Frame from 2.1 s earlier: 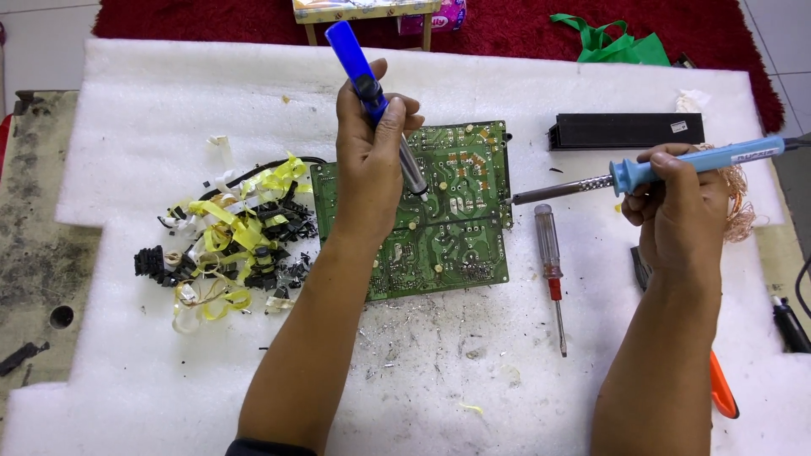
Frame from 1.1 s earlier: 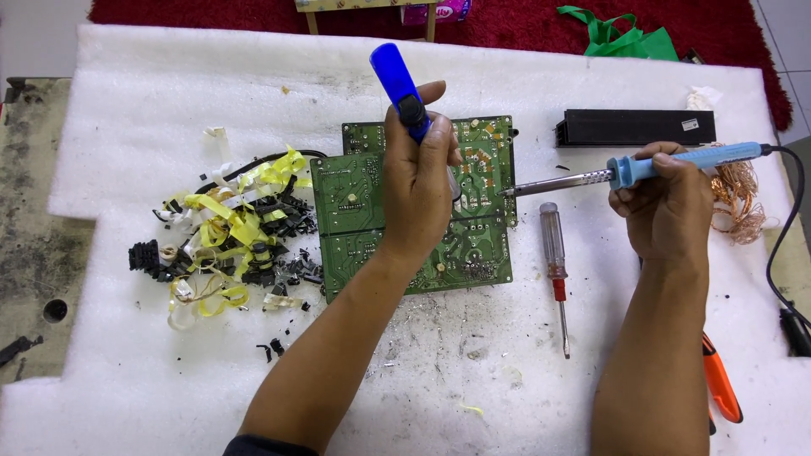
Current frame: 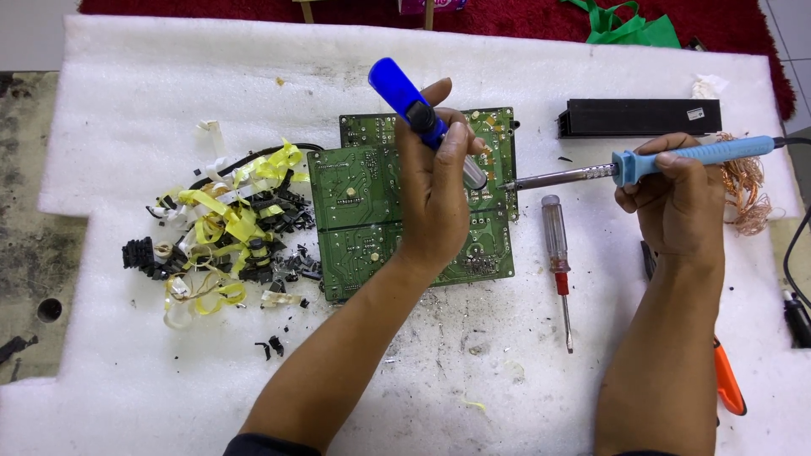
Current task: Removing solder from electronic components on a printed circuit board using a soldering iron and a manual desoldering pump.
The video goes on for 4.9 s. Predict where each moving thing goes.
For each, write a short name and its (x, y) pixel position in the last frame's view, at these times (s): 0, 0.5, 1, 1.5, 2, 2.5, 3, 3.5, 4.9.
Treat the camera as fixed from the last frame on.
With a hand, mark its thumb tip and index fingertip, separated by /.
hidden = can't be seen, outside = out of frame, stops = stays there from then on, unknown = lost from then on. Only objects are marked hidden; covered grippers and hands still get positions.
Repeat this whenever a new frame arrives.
blue desoldering pump: (430, 127) (442, 137) (444, 134) (369, 130) (368, 123) (369, 122) (344, 123) (331, 119) (329, 120)
light blue soldering iron: (639, 166) (645, 170) (674, 156) (662, 151) (658, 154) (655, 157) (638, 181) (636, 185) (647, 165)
left hand: (455, 133)/(448, 90) (461, 145)/(453, 100) (467, 142)/(479, 111) (352, 120)/(406, 138) (360, 104)/(386, 88) (363, 110)/(399, 92) (340, 115)/(373, 95) (325, 110)/(363, 93) (323, 108)/(363, 92)
right hand: (660, 160)/(647, 156) (669, 162)/(654, 160) (709, 150)/(693, 152) (698, 141)/(677, 147) (688, 137)/(667, 149) (689, 136)/(674, 150) (657, 154)/(655, 184) (653, 159)/(652, 188) (678, 144)/(656, 160)

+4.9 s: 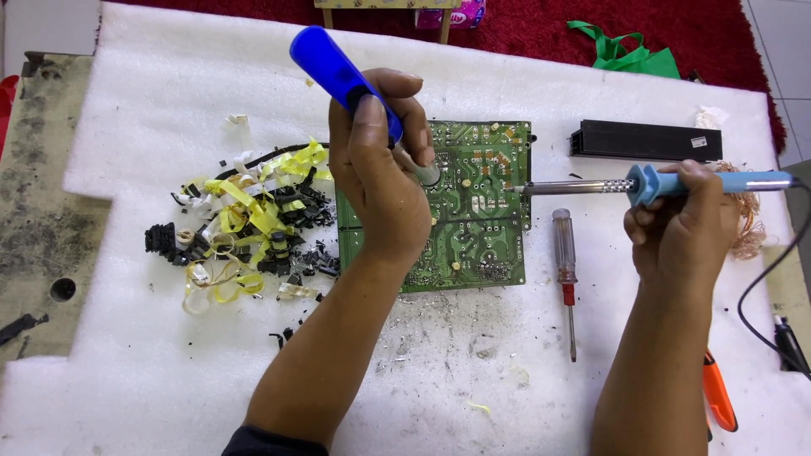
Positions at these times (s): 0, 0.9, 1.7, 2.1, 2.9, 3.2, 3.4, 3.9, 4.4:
blue desoldering pump: (379, 118) (385, 112) (397, 96) (250, 63) (274, 59) (270, 53) (278, 55) (259, 70) (183, 95)
light blue soldering iron: (655, 184) (641, 173) (657, 173) (672, 167) (611, 159) (616, 156) (634, 160) (639, 163) (609, 160)
left hand: (376, 106)/(413, 95) (382, 101)/(417, 89) (414, 98)/(412, 65) (271, 46)/(257, 18) (277, 33)/(265, 10) (281, 34)/(270, 13) (285, 37)/(282, 12) (263, 47)/(260, 29) (192, 71)/(190, 49)
right hand: (685, 167)/(665, 180) (664, 161)/(657, 180) (684, 160)/(663, 172) (705, 158)/(679, 169) (641, 149)/(623, 155) (647, 157)/(634, 147) (681, 156)/(648, 156) (667, 163)/(649, 164) (641, 155)/(622, 158)

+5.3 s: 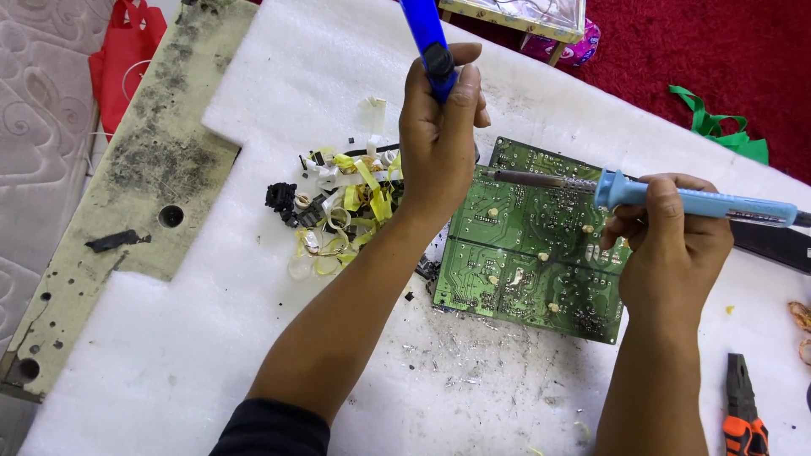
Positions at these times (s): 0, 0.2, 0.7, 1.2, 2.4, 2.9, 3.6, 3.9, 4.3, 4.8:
blue desoldering pump: (442, 80) (444, 82) (450, 85) (457, 88) (452, 85) (440, 85) (432, 82) stops
light blue soldering iron: (630, 193) (633, 193) (626, 195) (626, 199) (618, 207) stops
left hand: (467, 79)/(477, 57) (469, 82)/(478, 62) (474, 85)/(483, 64) (480, 90)/(490, 70) (476, 88)/(484, 68) (462, 84)/(470, 70) (454, 81)/(463, 66) stops
right hand: (661, 180)/(649, 190) (663, 182)/(651, 191) (656, 183)/(644, 191) (646, 188)/(633, 196) (637, 197)/(640, 209) (638, 199)/(639, 207) (637, 202)/(635, 209) stops

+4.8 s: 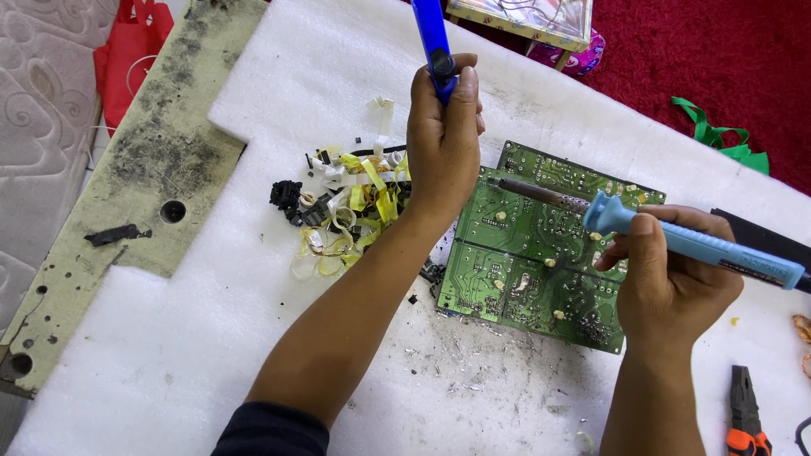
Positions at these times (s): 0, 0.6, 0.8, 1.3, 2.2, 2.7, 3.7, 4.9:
blue desoldering pump: (444, 82) (443, 84) (444, 85) (445, 83) (455, 86) (460, 90) (458, 72) (421, 100)
light blue soldering iron: (625, 218) (628, 215) (628, 216) (628, 213) (636, 206) (635, 201) (677, 202) (623, 210)
left hand: (466, 80)/(476, 66) (465, 80)/(475, 67) (466, 81)/(475, 69) (467, 82)/(476, 69) (483, 89)/(481, 61) (486, 93)/(485, 63) (463, 83)/(497, 92) (411, 74)/(446, 85)
right hand: (644, 212)/(644, 219) (641, 204)/(645, 223) (640, 201)/(643, 223) (640, 198)/(644, 216) (656, 195)/(656, 206) (658, 190)/(653, 205) (706, 192)/(699, 202) (638, 212)/(645, 204)

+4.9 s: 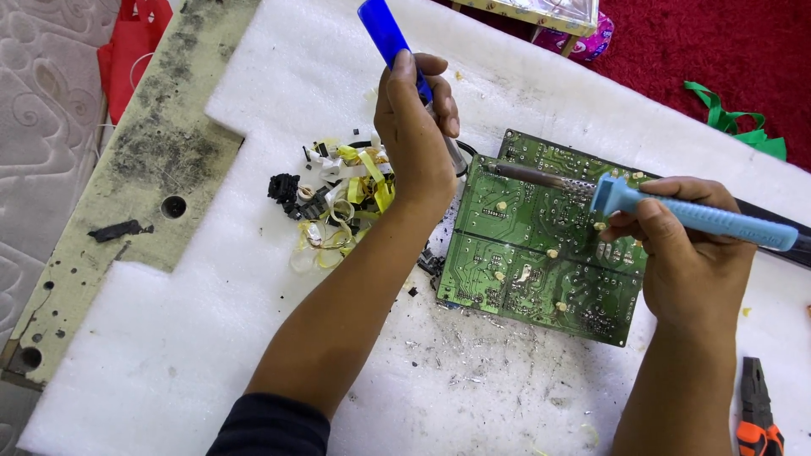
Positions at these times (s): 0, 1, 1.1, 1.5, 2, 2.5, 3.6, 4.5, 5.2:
blue desoldering pump: (416, 89) (413, 91) (413, 91) (419, 90) (448, 132) (410, 187) (444, 207) stops
light blue soldering iron: (627, 199) (627, 198) (631, 198) (690, 224) (636, 279) (666, 291) (658, 286) stops
left hand: (404, 62)/(441, 73) (427, 60)/(440, 76) (426, 60)/(441, 77) (438, 62)/(451, 75) (488, 131)/(482, 110) (423, 190)/(427, 152) (463, 219)/(473, 183) stops
right hand: (643, 201)/(650, 192) (646, 203)/(653, 188) (649, 202)/(655, 187) (739, 222)/(726, 214) (653, 282)/(655, 274) (709, 293)/(685, 286) (697, 292)/(681, 285) (692, 289)/(674, 284) (695, 291)/(679, 288)

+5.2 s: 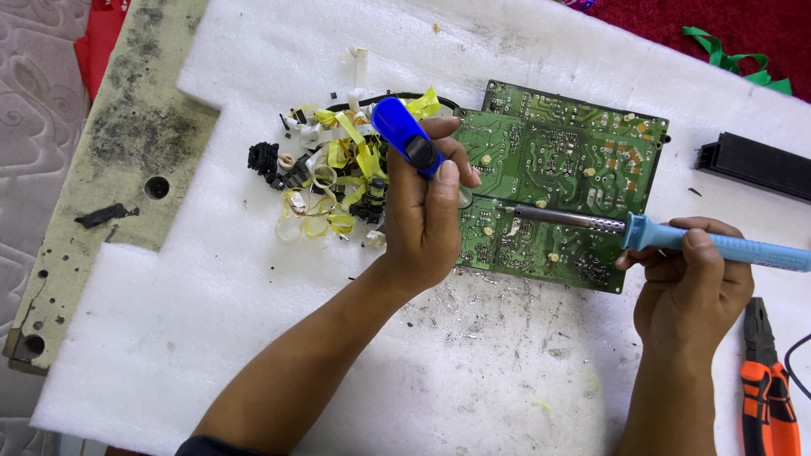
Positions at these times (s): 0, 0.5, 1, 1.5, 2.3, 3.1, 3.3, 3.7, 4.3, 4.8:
blue desoldering pump: (426, 156) (426, 156) (428, 158) (431, 160) (429, 161) (426, 159) (425, 159) (424, 156) (398, 135) (397, 152)
light blue soldering iron: (654, 234) (652, 238) (635, 269) (624, 281) (634, 282) (698, 248) (705, 246) (727, 255) (718, 253) (594, 261)
left hand: (446, 169)/(454, 130) (447, 169)/(456, 130) (450, 170)/(457, 133) (452, 173)/(459, 134) (449, 175)/(459, 136) (448, 174)/(455, 133) (449, 171)/(455, 132) (451, 169)/(453, 130) (425, 139)/(424, 109) (423, 155)/(425, 128)
right hand: (693, 232)/(677, 231) (682, 237)/(671, 233) (653, 281)/(654, 265) (632, 306)/(635, 284) (649, 308)/(645, 287) (745, 243)/(719, 241) (753, 240)/(725, 243) (779, 242)/(746, 251) (783, 245)/(740, 250) (630, 245)/(613, 255)

